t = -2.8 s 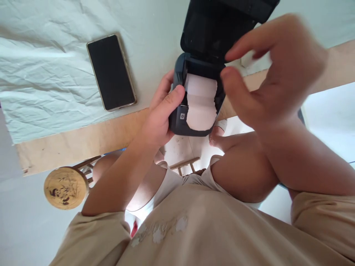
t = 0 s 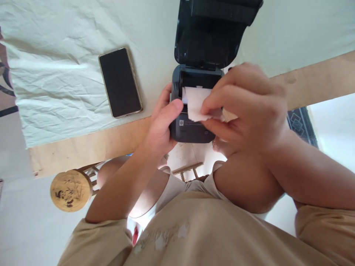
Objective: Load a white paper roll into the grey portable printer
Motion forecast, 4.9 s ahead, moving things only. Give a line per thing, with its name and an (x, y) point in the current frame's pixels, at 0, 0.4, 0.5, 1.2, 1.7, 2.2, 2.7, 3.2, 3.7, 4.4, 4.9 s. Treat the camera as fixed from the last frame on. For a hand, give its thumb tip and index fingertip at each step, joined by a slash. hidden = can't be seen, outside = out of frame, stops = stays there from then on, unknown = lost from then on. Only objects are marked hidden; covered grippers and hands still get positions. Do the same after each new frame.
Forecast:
thin white paper roll with wide black core: (197, 100) (198, 107) (197, 120) (194, 134) (184, 142) (192, 129) (191, 129) (192, 122) (194, 113) (198, 114) (227, 86)
left hand: (179, 95)/(186, 90) (196, 113)/(185, 87) (195, 114)/(183, 90) (180, 96)/(192, 92) (185, 101)/(189, 96) (167, 81)/(195, 83) (168, 82)/(184, 91) unknown

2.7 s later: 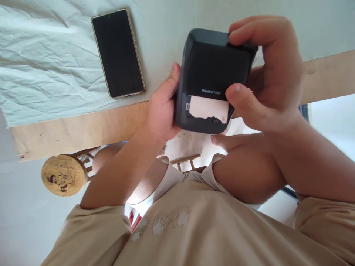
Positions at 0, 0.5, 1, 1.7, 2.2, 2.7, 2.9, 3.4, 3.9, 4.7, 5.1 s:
thin white paper roll with wide black core: (209, 109) (216, 99) (226, 83) (233, 83) (265, 55) (286, 35) (310, 19) stops
thick white paper roll with narrow core: (255, 53) (255, 53) (255, 53) (255, 53) (255, 53) (255, 53) (248, 50) (277, 40) (228, 67) (217, 89) (212, 108)

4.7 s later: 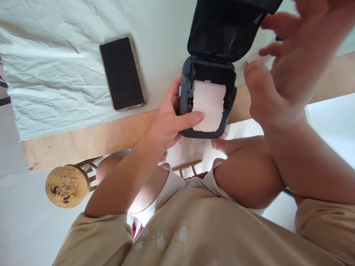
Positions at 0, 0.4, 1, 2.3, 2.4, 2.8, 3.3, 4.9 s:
thick white paper roll with narrow core: (209, 100) (206, 118) (201, 125) (208, 123) (208, 123) (204, 121) (214, 97) (241, 67)
left hand: (206, 110)/(197, 84) (199, 104)/(192, 77) (194, 90)/(196, 85) (177, 79)/(199, 88) (178, 80)/(199, 88) (180, 78)/(200, 85) (182, 80)/(204, 90) (179, 78)/(200, 88)

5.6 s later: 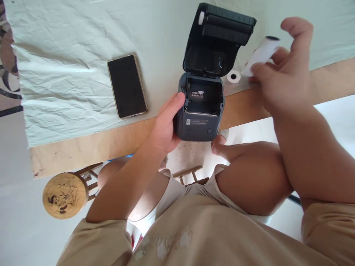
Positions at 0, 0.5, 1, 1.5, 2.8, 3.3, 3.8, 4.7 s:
thin white paper roll with wide black core: hidden hidden (204, 103) (204, 109) (196, 125) (196, 123) (208, 106) (283, 53)
left hand: (179, 90)/(198, 99) (186, 93)/(196, 97) (190, 94)/(194, 95) (199, 113)/(194, 98) (173, 83)/(193, 96) (174, 82)/(194, 96) (190, 93)/(201, 95) (179, 89)/(200, 96)

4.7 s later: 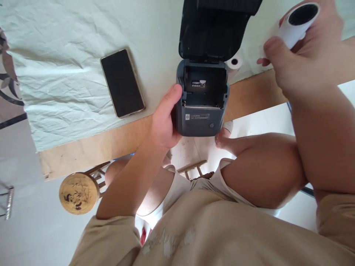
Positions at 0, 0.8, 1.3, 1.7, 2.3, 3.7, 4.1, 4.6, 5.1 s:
thin white paper roll with wide black core: (293, 28) (269, 44) (269, 44) (269, 44) (269, 44) (269, 44) (269, 44) (269, 44) hidden
thick white paper roll with narrow core: (234, 65) (229, 71) (219, 81) (207, 92) (206, 103) (200, 120) (209, 100) (212, 105) (278, 34)
left hand: (175, 81)/(198, 88) (168, 80)/(189, 82) (184, 82)/(195, 87) (186, 83)/(194, 86) (202, 111)/(194, 86) (172, 83)/(188, 83) (191, 87)/(200, 86) (200, 95)/(203, 83) (183, 87)/(192, 90)
right hand: (262, 52)/(281, 30) (221, 83)/(212, 60) unknown

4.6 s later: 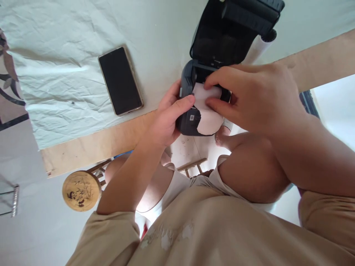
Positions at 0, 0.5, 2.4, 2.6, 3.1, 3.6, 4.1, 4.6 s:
grey portable printer: (203, 96) (195, 92) (196, 93) (195, 93) (198, 95) (198, 92) (196, 95) (197, 95)
thin white paper roll with wide black core: (261, 44) hidden (207, 66) (200, 82) (198, 96) (197, 119) (197, 121) (200, 120)
thick white paper roll with narrow core: (208, 102) (271, 28) hidden hidden (226, 64) (226, 64) hidden hidden
left hand: (194, 92)/(198, 79) (178, 84)/(187, 87) (186, 83)/(189, 81) (185, 84)/(188, 82) (194, 106)/(185, 79) (189, 99)/(184, 81) (192, 95)/(188, 88) (178, 81)/(190, 83)
right hand: (209, 100)/(208, 89) (252, 38)/(260, 27) (213, 83)/(208, 48) (216, 85)/(213, 86) (239, 66)/(230, 54) unknown

